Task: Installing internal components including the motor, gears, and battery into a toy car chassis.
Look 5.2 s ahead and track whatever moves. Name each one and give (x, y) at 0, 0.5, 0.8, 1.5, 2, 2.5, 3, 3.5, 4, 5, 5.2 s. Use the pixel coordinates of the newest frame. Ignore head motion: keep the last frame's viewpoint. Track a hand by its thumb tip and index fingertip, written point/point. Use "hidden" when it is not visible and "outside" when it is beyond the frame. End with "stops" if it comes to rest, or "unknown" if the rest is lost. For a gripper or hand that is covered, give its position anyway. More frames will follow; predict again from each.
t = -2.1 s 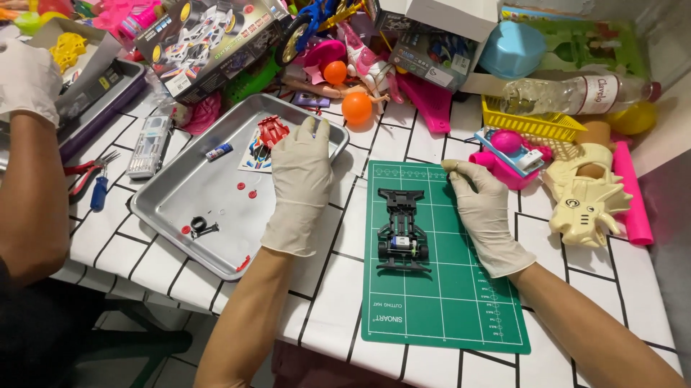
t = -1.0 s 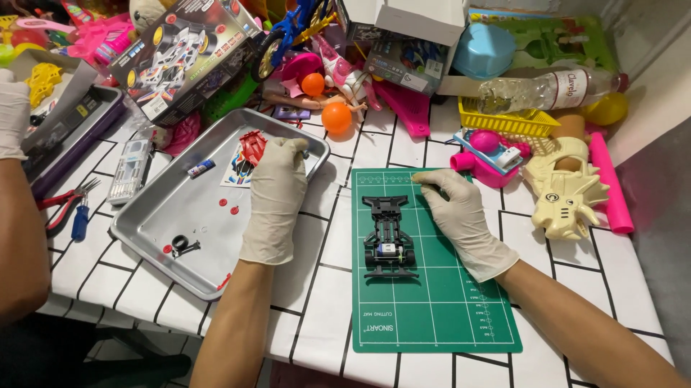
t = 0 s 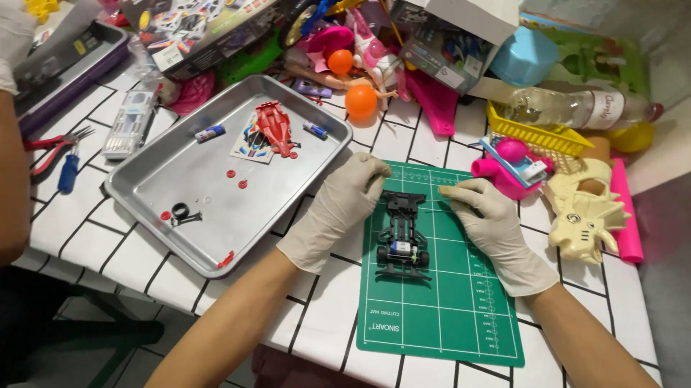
small black wheel: (383, 188) (376, 198) (377, 199) (380, 202) stops
left hand: (383, 177)/(392, 169) (384, 208)/(392, 192) (387, 211)/(395, 197) (387, 212)/(394, 198) (389, 214)/(397, 201) stops
right hand: (447, 198)/(441, 192) (448, 207)/(441, 205) (449, 208)/(439, 205) (450, 209)/(438, 205) (445, 214)/(434, 210) (445, 222)/(431, 210) (434, 216)/(428, 208) (430, 215)/(424, 211) (429, 215)/(425, 212) (428, 223)/(425, 209) (427, 223)/(427, 208)

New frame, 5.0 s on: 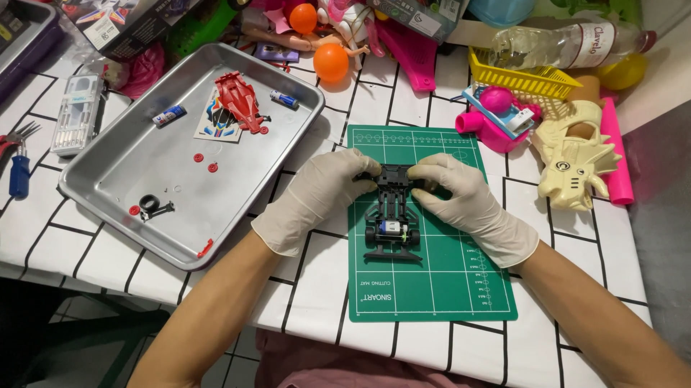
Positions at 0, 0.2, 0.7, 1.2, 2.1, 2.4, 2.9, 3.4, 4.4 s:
right hand: (411, 187)/(407, 173) (411, 187)/(409, 172) (410, 186)/(408, 172) (413, 184)/(416, 161) stops

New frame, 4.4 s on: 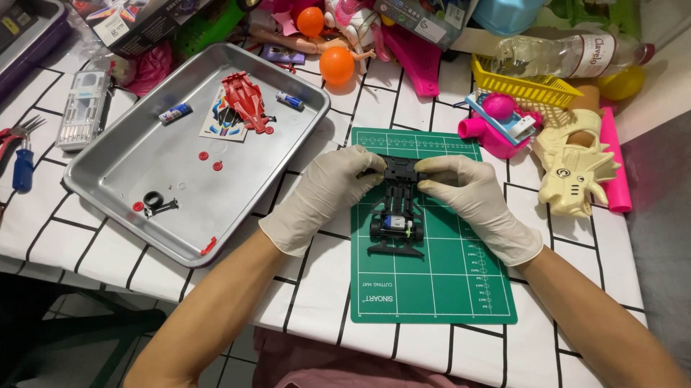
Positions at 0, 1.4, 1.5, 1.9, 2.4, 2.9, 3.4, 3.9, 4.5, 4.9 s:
right hand: (416, 188)/(419, 164) (420, 174)/(434, 166) (419, 177)/(431, 168) (416, 179)/(427, 171) (413, 181)/(424, 173) (414, 179)/(426, 173) (417, 178)/(426, 172) (413, 178)/(417, 162) (409, 179)/(412, 162) (408, 181)/(411, 164)

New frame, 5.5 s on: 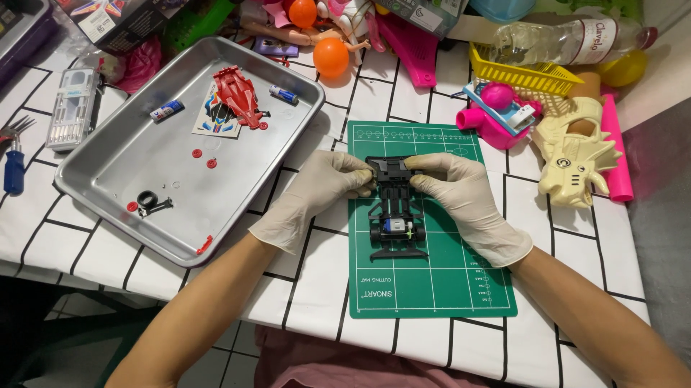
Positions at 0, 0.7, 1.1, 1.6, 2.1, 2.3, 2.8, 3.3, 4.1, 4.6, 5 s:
left hand: (374, 176)/(374, 173) (375, 181)/(373, 171) (377, 172)/(374, 179) (380, 183)/(372, 176) (380, 185)/(371, 179) (379, 173)/(375, 183) (379, 186)/(371, 182) (381, 169)/(375, 189) (382, 167)/(375, 192) (383, 169)/(374, 187) (375, 181)/(372, 178)

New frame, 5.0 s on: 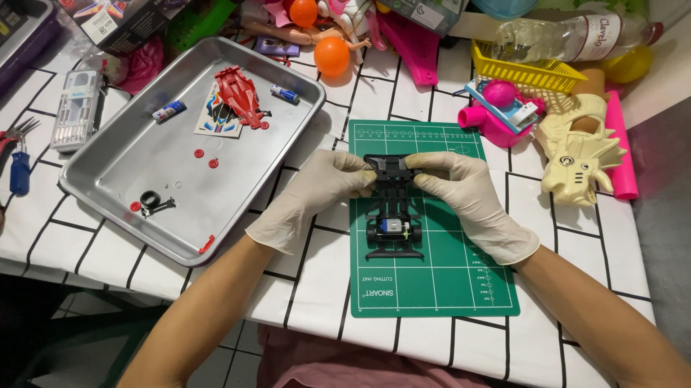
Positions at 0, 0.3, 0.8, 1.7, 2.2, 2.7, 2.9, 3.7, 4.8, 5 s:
right hand: (410, 175)/(409, 156) (407, 179)/(411, 158) (406, 182)/(409, 167) (407, 181)/(410, 166) (409, 175)/(410, 166) (410, 173)/(414, 166) (412, 171)/(417, 163) (406, 183)/(414, 142) (409, 181)/(410, 147) (409, 184)/(409, 147)

